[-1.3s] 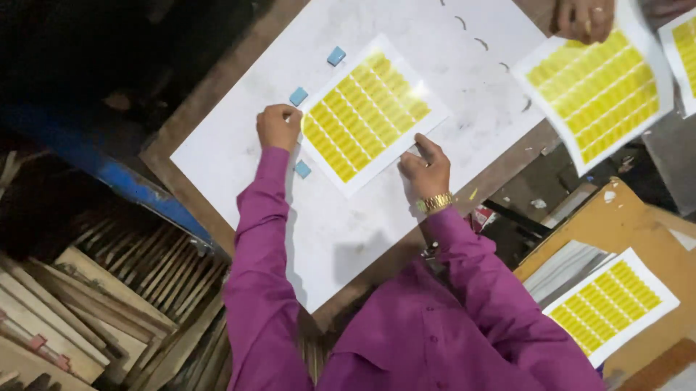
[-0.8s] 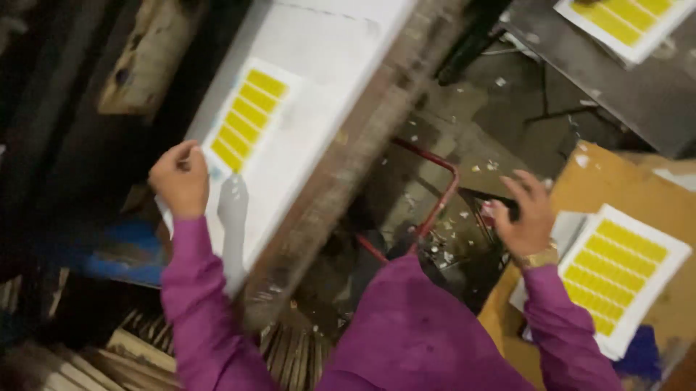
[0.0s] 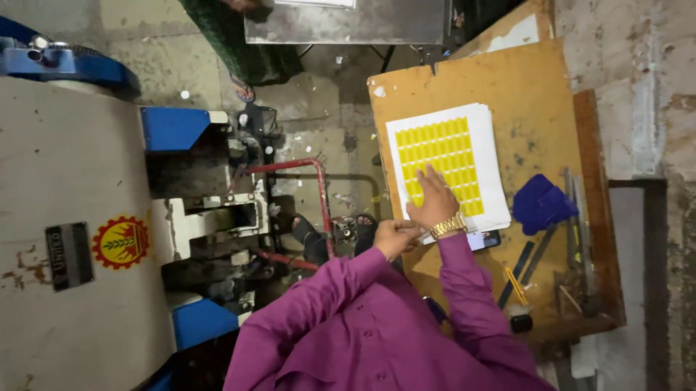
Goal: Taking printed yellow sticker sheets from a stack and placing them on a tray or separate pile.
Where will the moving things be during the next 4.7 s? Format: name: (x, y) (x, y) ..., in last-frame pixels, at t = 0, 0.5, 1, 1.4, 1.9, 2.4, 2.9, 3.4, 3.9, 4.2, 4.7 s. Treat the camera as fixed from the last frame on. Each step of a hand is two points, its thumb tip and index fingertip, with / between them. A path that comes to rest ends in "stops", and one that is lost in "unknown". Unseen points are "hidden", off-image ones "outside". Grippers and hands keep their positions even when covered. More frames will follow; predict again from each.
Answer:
yellow sticker sheet: (439, 168) (380, 223) (100, 266) (95, 276) hidden hidden hidden hidden (223, 41) (223, 41) hidden
yellow sticker sheet: hidden (436, 187) (436, 187) (436, 187) (436, 187) (431, 175) (397, 223) (117, 259) (72, 295) stops
yellow sticker sheet: hidden hidden hidden hidden hidden hidden (434, 191) (434, 191) (434, 191) (434, 191) (441, 174)
left hand: (423, 230)/(419, 227) (361, 246)/(369, 249) (103, 297)/(105, 298) (71, 328)/(77, 330) (142, 277)/(143, 270) (413, 232)/(412, 234) (365, 248)/(371, 250) (103, 303)/(104, 301) (85, 331)/(86, 329) outside (399, 255)/(402, 255)
right hand: (412, 203)/(422, 170) (398, 209)/(399, 188) (187, 243)/(178, 218) (140, 273)/(125, 243) (379, 223)/(399, 195) (406, 211)/(414, 174) (402, 205)/(389, 204) (198, 242)/(192, 217) (168, 267)/(151, 241) (340, 213)/(341, 184) (410, 226)/(427, 190)

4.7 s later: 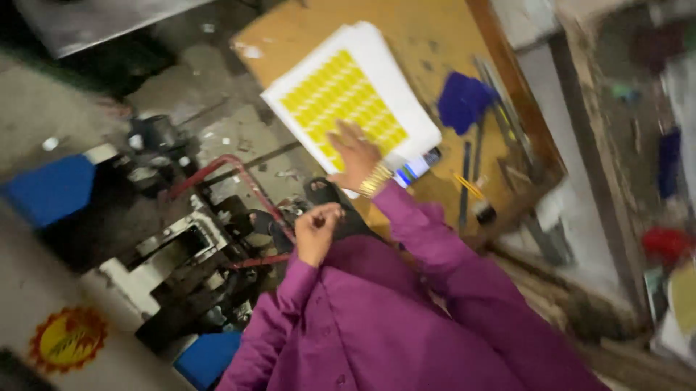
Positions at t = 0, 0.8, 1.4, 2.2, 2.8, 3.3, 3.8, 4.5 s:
yellow sticker sheet: (339, 111) (306, 207) (125, 315) hidden hidden hidden (156, 12) (156, 12)
yellow sticker sheet: hidden (351, 127) (351, 127) (351, 127) (329, 112) (217, 208) (83, 320) hidden
left hand: (334, 212)/(338, 209) (265, 255)/(269, 256) outside (183, 283)/(189, 273) (345, 165)/(350, 165) (221, 271)/(228, 266) (66, 379)/(67, 384) outside
right hand: (333, 178)/(331, 135) (292, 195)/(268, 201) (126, 328)/(109, 301) (315, 182)/(320, 140) (350, 146)/(349, 107) (240, 217)/(234, 215) (147, 326)/(122, 301) (298, 184)/(291, 147)

